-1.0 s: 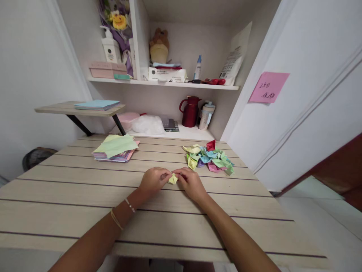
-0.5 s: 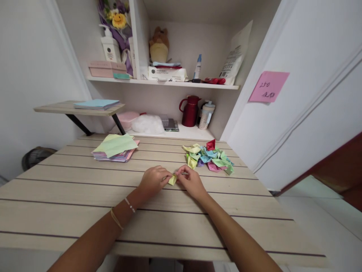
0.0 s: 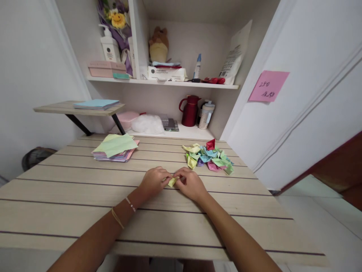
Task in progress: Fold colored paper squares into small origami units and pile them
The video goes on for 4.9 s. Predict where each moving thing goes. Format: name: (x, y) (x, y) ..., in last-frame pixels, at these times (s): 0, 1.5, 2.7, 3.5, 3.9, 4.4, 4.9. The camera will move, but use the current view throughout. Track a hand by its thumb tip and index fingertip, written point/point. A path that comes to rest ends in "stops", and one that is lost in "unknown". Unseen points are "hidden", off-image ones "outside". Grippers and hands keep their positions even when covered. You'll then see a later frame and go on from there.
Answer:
small yellow origami unit: (173, 182) (172, 173) (172, 167) (195, 153) (197, 150) stops
left hand: (171, 179)/(172, 180) (173, 177)/(174, 171) (169, 167)/(170, 164) (159, 160)/(159, 158) (147, 153)/(145, 148) (121, 156)/(119, 154) (115, 158)/(117, 154)
right hand: (178, 180)/(174, 179) (176, 175)/(175, 175) (178, 172)/(179, 163) (201, 158)/(201, 157) (204, 156)/(206, 152) (200, 159)/(200, 156) (198, 160)/(196, 158)

